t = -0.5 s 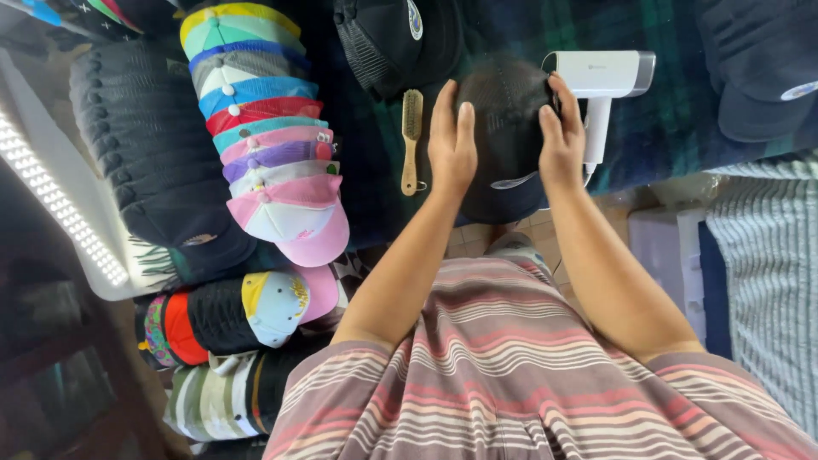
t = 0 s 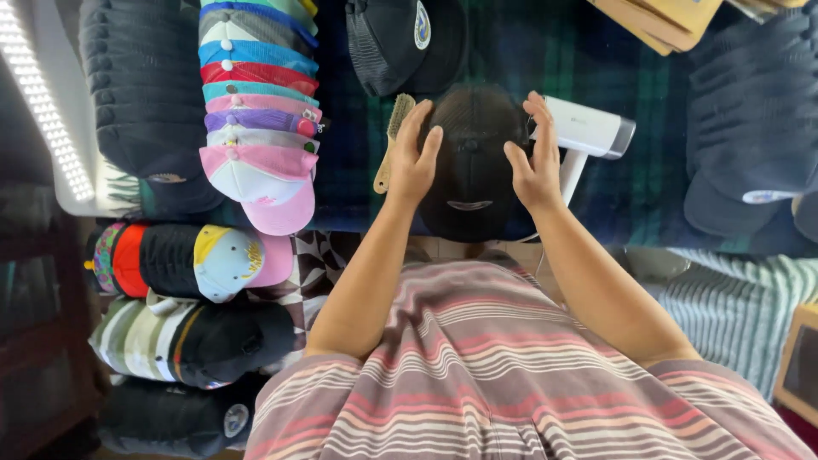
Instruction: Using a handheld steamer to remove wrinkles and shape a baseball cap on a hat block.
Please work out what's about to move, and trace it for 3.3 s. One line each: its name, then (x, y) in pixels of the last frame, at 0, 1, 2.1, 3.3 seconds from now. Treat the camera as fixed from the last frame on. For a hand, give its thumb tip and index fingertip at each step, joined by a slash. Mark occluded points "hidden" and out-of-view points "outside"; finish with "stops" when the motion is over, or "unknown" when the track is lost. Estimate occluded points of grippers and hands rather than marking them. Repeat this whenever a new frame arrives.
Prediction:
left hand: (439, 127)/(431, 97) (451, 101)/(456, 87) (409, 169)/(418, 162) (417, 186)/(432, 187)
right hand: (510, 139)/(525, 103) (496, 109)/(497, 90) (527, 184)/(501, 194) (527, 191)/(513, 191)

